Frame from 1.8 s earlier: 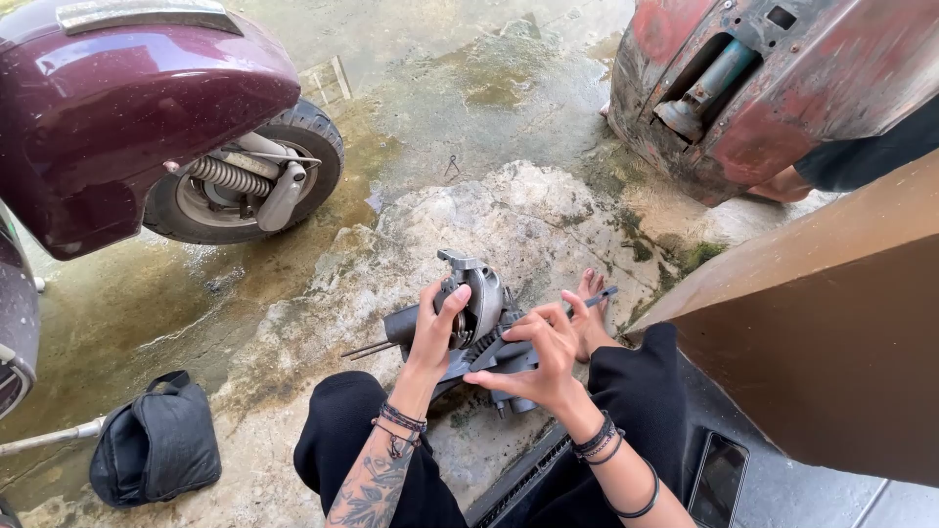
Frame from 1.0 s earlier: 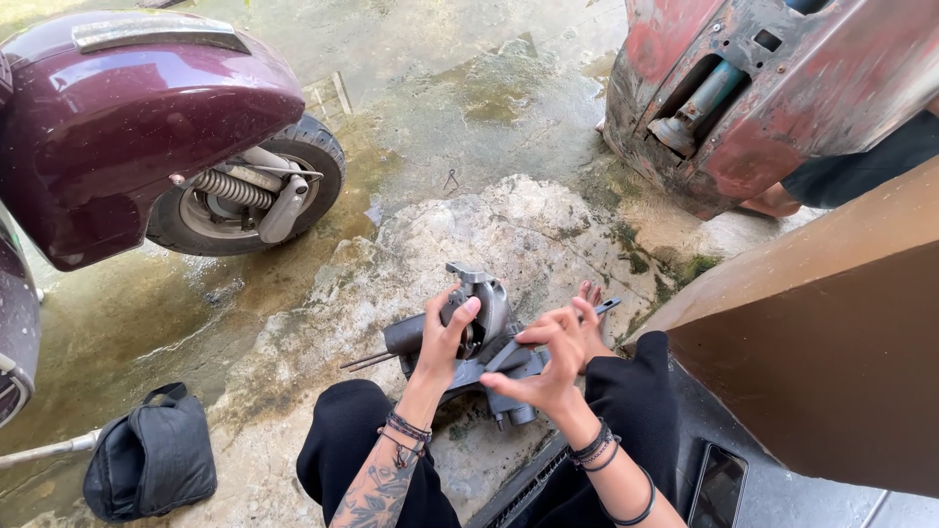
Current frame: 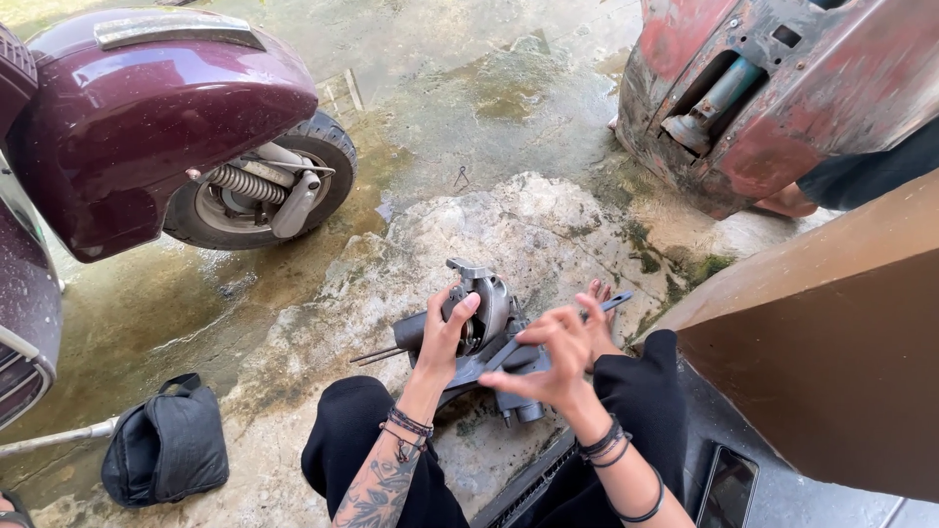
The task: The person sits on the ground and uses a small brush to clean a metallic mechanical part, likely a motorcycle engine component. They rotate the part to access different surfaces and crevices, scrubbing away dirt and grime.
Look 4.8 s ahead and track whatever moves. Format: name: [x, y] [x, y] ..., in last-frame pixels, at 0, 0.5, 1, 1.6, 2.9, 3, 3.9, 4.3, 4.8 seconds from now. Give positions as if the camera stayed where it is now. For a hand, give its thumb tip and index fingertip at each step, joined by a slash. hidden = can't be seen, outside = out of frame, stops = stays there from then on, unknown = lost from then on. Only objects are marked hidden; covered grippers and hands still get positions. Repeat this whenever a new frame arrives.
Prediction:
small black cleaning brush: [555, 329] [569, 316] [572, 314] [563, 322] [566, 324] [552, 325] [538, 309] stops
left hand: [481, 293]/[461, 284] [479, 303]/[460, 284] [485, 310]/[464, 286] [498, 317]/[475, 291] [507, 301]/[502, 285] [498, 291]/[492, 274] [506, 328]/[475, 267] [511, 323]/[465, 277] [511, 328]/[470, 283]
right hand: [476, 375]/[520, 343] [502, 346]/[545, 322] [511, 340]/[553, 316] [500, 364]/[541, 332] [498, 359]/[541, 332] [486, 371]/[525, 340] [526, 311]/[534, 301] [510, 311]/[527, 304] [520, 316]/[529, 302]

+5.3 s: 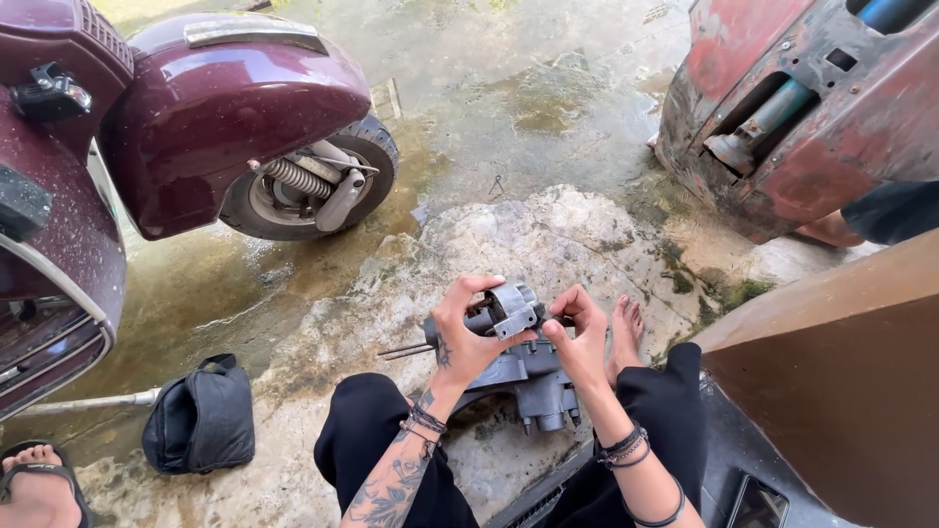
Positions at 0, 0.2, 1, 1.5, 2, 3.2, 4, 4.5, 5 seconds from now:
small silver metal gear selector housing: [509, 311] [496, 305] [501, 305] [470, 320] [478, 316] [488, 317] [477, 321] [479, 317] [502, 317]
small black cleaning brush: [558, 318] [547, 315] [554, 377] [505, 418] [548, 426] [539, 350] [536, 355] [534, 358] [556, 350]
left hand: [536, 331]/[500, 283] [527, 327]/[484, 277] [495, 296]/[478, 275] [469, 300]/[476, 282] [473, 296]/[487, 286] [499, 301]/[497, 283] [482, 300]/[489, 289] [498, 303]/[496, 288] [526, 304]/[520, 294]
right hand: [541, 318]/[556, 311] [532, 305]/[549, 308] [567, 376]/[576, 356] [508, 378]/[502, 374] [541, 399]/[536, 377] [549, 362]/[552, 326] [545, 367]/[542, 333] [543, 377]/[541, 345] [564, 365]/[563, 334]

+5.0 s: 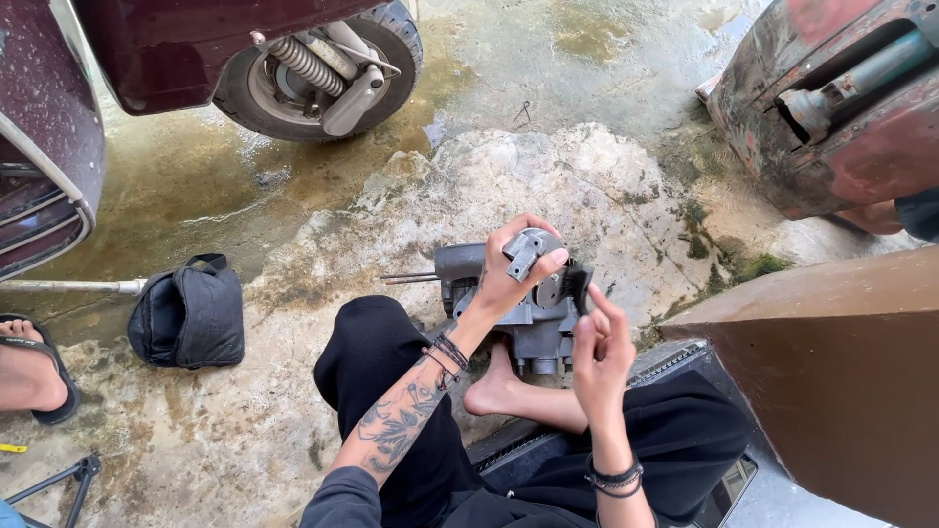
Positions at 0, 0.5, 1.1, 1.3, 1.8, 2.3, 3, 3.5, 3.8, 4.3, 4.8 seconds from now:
small silver metal gear selector housing: [536, 263] [534, 257] [541, 263] [546, 271] [574, 259] [601, 315] [594, 272] [515, 265] [599, 266] [598, 269] [558, 280]
small black cleaning brush: [582, 305] [567, 317] [593, 315] [627, 306] [646, 334] [693, 361] [673, 328] [598, 311] [692, 321] [656, 323] [610, 316]
left hand: [566, 253]/[559, 240] [560, 250]/[556, 238] [566, 255]/[562, 237] [562, 252]/[565, 240] [548, 227]/[582, 234] [608, 322]/[604, 280] [614, 289]/[601, 243] [526, 278]/[522, 243] [613, 278]/[603, 248] [577, 259]/[605, 226] [535, 311]/[567, 244]
right hand: [588, 321]/[593, 289] [571, 331]/[569, 302] [582, 316]/[582, 300] [608, 300]/[620, 290] [655, 339]/[642, 326] [665, 400]/[681, 354] [623, 349]/[666, 327] [550, 331]/[587, 312] [637, 339]/[664, 318] [613, 329]/[648, 319] [562, 324]/[602, 313]

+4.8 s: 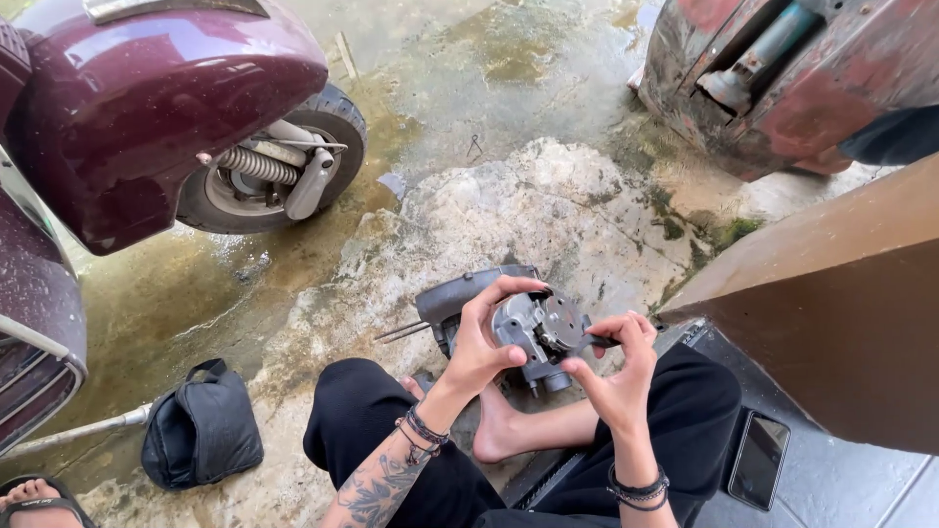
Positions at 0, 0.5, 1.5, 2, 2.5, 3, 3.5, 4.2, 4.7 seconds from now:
small silver metal gear selector housing: [538, 326] [544, 309] [524, 303] [532, 302] [521, 300] [519, 312] [522, 310] [516, 309] [538, 332]
small black cleaning brush: [600, 339] [607, 331] [575, 342] [573, 357] [605, 346] [562, 365] [562, 366] [706, 367] [578, 311]
left hand: [524, 365]/[539, 287] [538, 326]/[540, 273] [548, 333]/[509, 291] [559, 336]/[513, 290] [535, 323]/[505, 280] [529, 309]/[526, 251] [542, 303]/[533, 248] [502, 279]/[513, 241] [533, 286]/[534, 262]
right hand: [558, 359]/[593, 336] [582, 330]/[594, 324] [573, 352]/[576, 339] [565, 355]/[563, 342] [602, 350]/[603, 336] [570, 392]/[562, 352] [578, 392]/[564, 364] [665, 372]/[681, 401] [558, 342]/[550, 304]

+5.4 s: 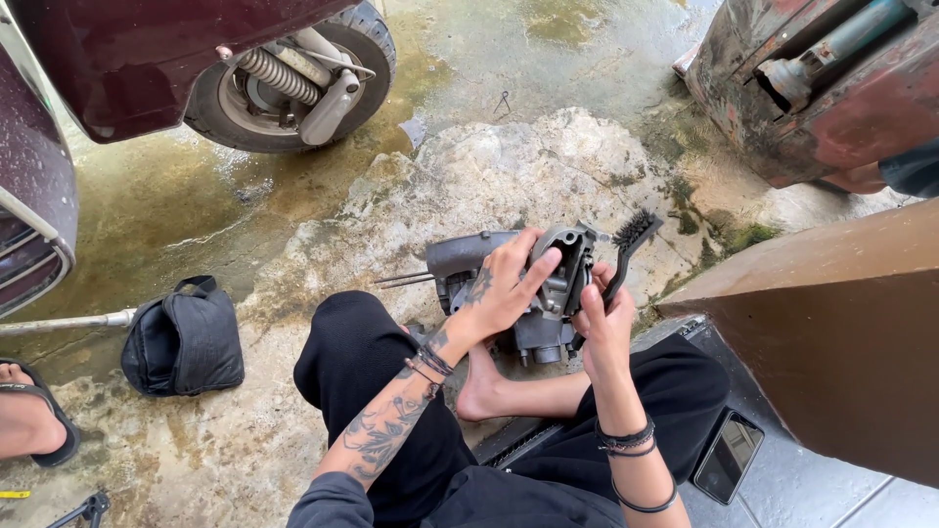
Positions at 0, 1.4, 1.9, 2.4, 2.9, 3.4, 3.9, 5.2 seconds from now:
small silver metal gear selector housing: [562, 270] [568, 281] [589, 295] [560, 275] [569, 281] [570, 279] [553, 261] [542, 254]
small black cleaning brush: [618, 271] [619, 291] [643, 280] [616, 286] [684, 335] [626, 356] [574, 368] [534, 338]
left hand: [555, 252]/[555, 247] [547, 247]/[557, 263] [560, 256]/[577, 274] [541, 246]/[568, 260] [539, 244]/[560, 247] [539, 240]/[556, 268] [526, 225]/[539, 219] [535, 235]/[547, 226]
right hand: [593, 283]/[584, 271] [600, 329]/[596, 263] [611, 290]/[609, 254] [566, 319]/[607, 259] [611, 306]/[663, 276] [568, 319]/[626, 272] [555, 396]/[543, 372] [542, 376]/[516, 366]

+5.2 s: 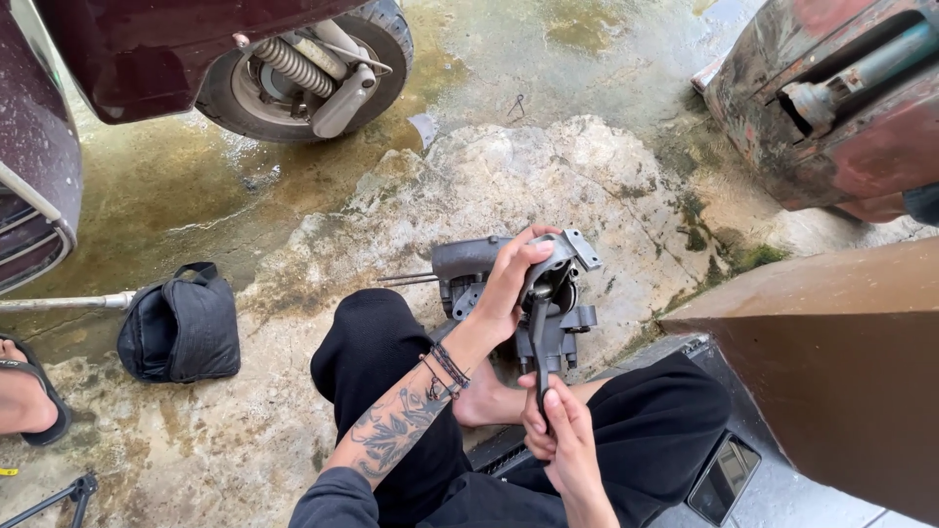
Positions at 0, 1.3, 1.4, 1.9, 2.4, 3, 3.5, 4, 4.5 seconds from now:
small silver metal gear selector housing: [555, 268] [542, 283] [546, 285] [526, 273] [530, 267] [546, 274] [557, 275] [555, 275] [562, 277]
small black cleaning brush: [540, 352] [553, 373] [564, 365] [539, 349] [538, 351] [551, 342] [547, 347] [545, 351] [561, 346]
left hand: [549, 249]/[560, 239] [535, 244]/[564, 264] [541, 246]/[571, 270] [518, 238]/[548, 258] [518, 223]/[549, 246] [542, 239]/[556, 253] [560, 250]/[567, 255] [565, 256]/[572, 257] [577, 259]/[579, 263]
right hand: [546, 391]/[520, 379] [559, 403]/[535, 390] [572, 388]/[543, 374] [546, 382]/[522, 374] [545, 388]/[520, 377] [556, 367]/[529, 355] [553, 378]/[524, 372] [553, 376]/[524, 368] [566, 363]/[536, 351]

